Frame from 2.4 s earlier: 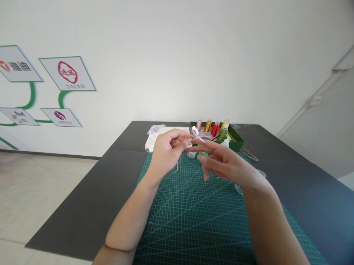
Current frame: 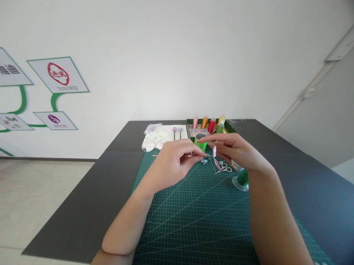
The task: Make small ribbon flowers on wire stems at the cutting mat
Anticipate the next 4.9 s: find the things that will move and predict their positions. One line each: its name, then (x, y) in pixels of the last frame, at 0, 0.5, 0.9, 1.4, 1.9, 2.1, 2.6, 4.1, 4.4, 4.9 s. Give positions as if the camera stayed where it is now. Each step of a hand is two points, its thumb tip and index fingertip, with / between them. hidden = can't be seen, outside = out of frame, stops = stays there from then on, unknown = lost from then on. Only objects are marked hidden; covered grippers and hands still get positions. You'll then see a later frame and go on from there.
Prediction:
pink ribbon flower on wire stem: (214, 156) (201, 140) (200, 140) (208, 155) (214, 159) (214, 159) (209, 153) (196, 149) (198, 154) (198, 156)
left hand: (202, 156)/(207, 159) (189, 141)/(194, 146) (188, 141)/(193, 146) (195, 148)/(199, 153) (201, 156)/(206, 161) (202, 157)/(208, 162) (198, 151)/(202, 156) (196, 149)/(195, 147) (199, 152)/(198, 150) (199, 154)/(198, 153)
right hand: (208, 144)/(197, 144) (204, 157)/(193, 157) (212, 164)/(198, 167) (225, 170)/(206, 173) (228, 147)/(209, 143) (222, 142)/(207, 140) (208, 149)/(195, 148) (210, 137)/(204, 134) (200, 146)/(198, 148) (200, 146)/(197, 148)

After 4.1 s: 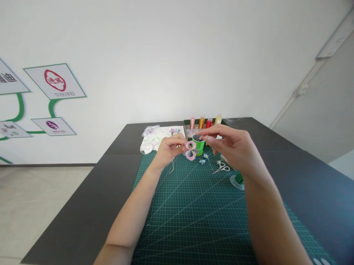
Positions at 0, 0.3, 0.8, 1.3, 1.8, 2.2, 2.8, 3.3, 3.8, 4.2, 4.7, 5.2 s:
pink ribbon flower on wire stem: (191, 150) (192, 155) (193, 157) (180, 139) (182, 131) (184, 130) (190, 136) (203, 151) (216, 161) (212, 156) (196, 141) (189, 135)
left hand: (191, 149)/(190, 148) (194, 153)/(193, 151) (194, 155)/(193, 154) (183, 142)/(181, 140) (179, 133)/(179, 131) (176, 132)/(180, 132) (179, 139)/(184, 140) (188, 148)/(195, 150) (198, 158)/(206, 161) (198, 154)/(205, 156) (184, 141)/(190, 144) (178, 136)/(183, 138)
right hand: (203, 137)/(198, 135) (193, 147)/(192, 148) (193, 147)/(191, 149) (187, 146)/(182, 134) (190, 141)/(180, 139) (191, 142)/(179, 141) (198, 158)/(185, 157) (224, 157)/(203, 155) (224, 138)/(207, 135) (207, 140)/(196, 140) (200, 154)/(189, 154) (204, 167)/(193, 168)

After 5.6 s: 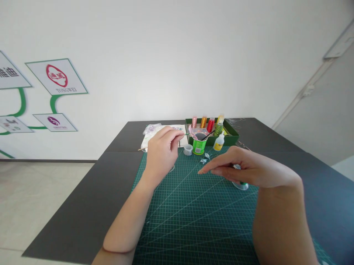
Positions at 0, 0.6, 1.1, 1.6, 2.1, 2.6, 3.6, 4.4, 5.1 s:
pink ribbon flower on wire stem: (192, 134) (203, 145) (215, 159) (218, 159) (209, 145) (200, 137) (189, 129) (186, 126) (192, 133)
left hand: (181, 135)/(186, 137) (189, 144)/(194, 147) (199, 153)/(205, 157) (200, 153)/(208, 158) (193, 144)/(199, 148) (188, 137)/(193, 137) (183, 134)/(184, 131) (177, 131)/(181, 129) (181, 134)/(184, 136)
right hand: (212, 173)/(199, 175) (230, 163)/(210, 157) (236, 140)/(218, 130) (217, 131)/(206, 125) (203, 141)/(193, 139) (201, 144)/(192, 144) (199, 149)/(192, 133) (198, 148)/(184, 142) (208, 162)/(190, 160)

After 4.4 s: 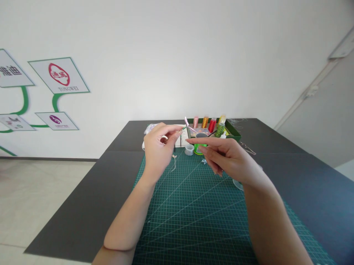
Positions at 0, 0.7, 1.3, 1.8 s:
pink ribbon flower on wire stem: (188, 126) (194, 133) (203, 146) (210, 157)
left hand: (179, 130)/(183, 129) (183, 134)/(186, 136) (191, 144)/(195, 149) (197, 152)/(202, 158)
right hand: (200, 148)/(186, 142) (211, 162)/(192, 160) (226, 156)/(206, 151) (231, 137)/(213, 132)

